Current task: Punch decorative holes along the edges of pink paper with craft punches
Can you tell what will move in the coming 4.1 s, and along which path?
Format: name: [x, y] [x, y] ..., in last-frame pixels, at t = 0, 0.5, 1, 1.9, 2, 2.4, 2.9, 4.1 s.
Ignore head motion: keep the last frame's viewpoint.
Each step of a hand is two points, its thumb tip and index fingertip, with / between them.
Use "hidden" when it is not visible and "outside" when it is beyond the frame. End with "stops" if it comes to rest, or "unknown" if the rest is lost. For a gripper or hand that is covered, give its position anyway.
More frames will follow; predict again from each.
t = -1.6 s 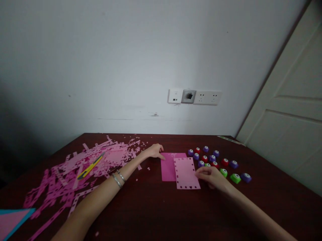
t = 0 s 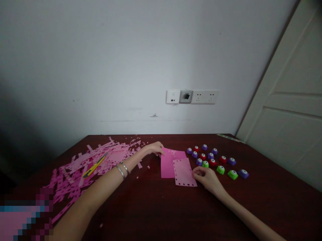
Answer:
light pink paper with punched border: [184, 172] [185, 172] [184, 173] [184, 173] [184, 172] [184, 172] [183, 172] [175, 169]
dark pink paper sheet: [172, 163] [170, 160] [104, 150] [89, 138] [104, 139] [155, 154] [165, 162] [168, 167]
left hand: [165, 155]/[164, 155] [161, 158]/[164, 154] [99, 140]/[102, 141] [91, 129]/[94, 127] [102, 129]/[106, 127] [146, 150]/[149, 146] [158, 159]/[160, 154] [160, 162]/[157, 150]
right hand: [194, 175]/[193, 176] [193, 174]/[192, 176] [192, 174]/[192, 176] [192, 174]/[192, 176] [192, 174]/[192, 176] [192, 174]/[193, 175] [192, 174]/[192, 175] [182, 169]/[182, 169]

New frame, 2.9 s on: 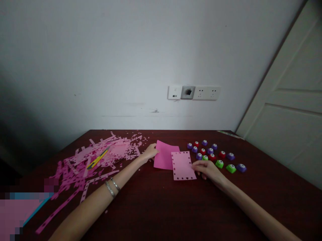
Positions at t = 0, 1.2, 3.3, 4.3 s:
light pink paper with punched border: [183, 165] [175, 163] stops
dark pink paper sheet: [166, 155] [168, 160] [163, 170] [163, 170]
right hand: [192, 167]/[192, 168] [182, 163]/[182, 163] [185, 167]/[184, 166] [175, 155]/[175, 156]

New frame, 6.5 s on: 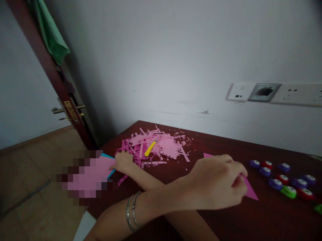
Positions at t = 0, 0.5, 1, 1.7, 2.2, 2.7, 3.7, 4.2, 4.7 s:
dark pink paper sheet: [244, 184] [244, 184] [244, 184] [244, 184] [238, 168] [234, 158] hidden hidden hidden
plain light pink paper sheet: hidden [89, 175] [92, 172] [228, 152] [229, 173] [229, 173] [236, 155] [243, 155] [265, 179]
left hand: [243, 181]/[247, 178] [240, 181]/[247, 179] [240, 176]/[245, 177] [209, 133]/[214, 133] [216, 161]/[212, 151] [215, 162]/[211, 155] [226, 151]/[222, 148] [222, 150]/[224, 144] [231, 203]/[233, 184]

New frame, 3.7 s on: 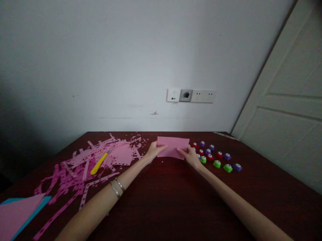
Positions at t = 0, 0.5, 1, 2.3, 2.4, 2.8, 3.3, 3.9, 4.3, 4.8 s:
plain light pink paper sheet: [173, 147] [176, 145] [191, 159] [175, 147] [174, 147] [173, 153] [172, 152] [172, 165] stops
left hand: [167, 146]/[166, 144] [165, 145]/[166, 141] [169, 189]/[173, 171] [167, 147]/[168, 146] [166, 148]/[167, 147] [162, 151]/[164, 148] [161, 149]/[165, 147] [161, 161]/[164, 153] [163, 158]/[163, 159] [169, 140]/[170, 143]
right hand: [178, 148]/[179, 149] [181, 146]/[182, 145] [196, 158]/[197, 156] [184, 149]/[186, 148] [183, 150]/[185, 148] [182, 153]/[183, 153] [182, 152]/[183, 154] [182, 165]/[178, 164] [192, 146]/[188, 143] [188, 146]/[186, 145]

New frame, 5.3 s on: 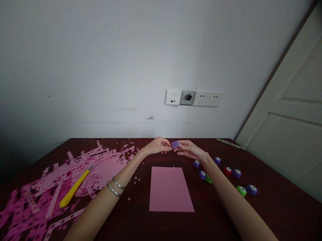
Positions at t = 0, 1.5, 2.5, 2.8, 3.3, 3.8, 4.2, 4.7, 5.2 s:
purple craft punch: [176, 145] [163, 141] [158, 142] stops
purple craft punch: [196, 164] [182, 147] [163, 141] stops
red craft punch: [198, 158] [198, 158] [198, 158] [198, 158] [198, 158] [195, 155] [175, 144] [173, 145] [163, 134]
red craft punch: [206, 168] [206, 168] [206, 168] [206, 168] [206, 168] [206, 166] [191, 155] [189, 145] [179, 144]
left hand: [172, 149]/[172, 149] [161, 138]/[163, 140] [159, 143]/[160, 142] [158, 144]/[161, 141] [184, 148]/[184, 144] [198, 158]/[196, 155] [171, 142]/[177, 144] [171, 144]/[175, 146] [159, 132]/[164, 134]
right hand: [179, 146]/[174, 145] [185, 148]/[179, 145] [163, 144]/[161, 142] [163, 145]/[160, 141] [208, 161]/[207, 158] [208, 172]/[209, 168] [194, 159]/[190, 157] [191, 145]/[188, 148] [182, 145]/[178, 145]

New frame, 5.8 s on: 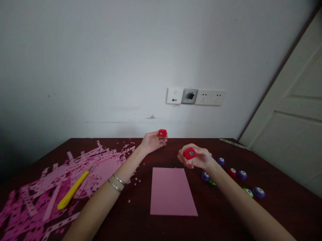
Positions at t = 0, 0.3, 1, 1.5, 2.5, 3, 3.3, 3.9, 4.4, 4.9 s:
red craft punch: [189, 153] [179, 152] [172, 145] stops
right hand: [194, 150]/[183, 155] [182, 151]/[176, 153] [172, 142]/[171, 140] [165, 133]/[163, 133] [166, 134]/[164, 135] [165, 131]/[165, 132] [166, 129]/[167, 131] [166, 131]/[165, 131] [165, 136]/[162, 130] [167, 136]/[165, 133]

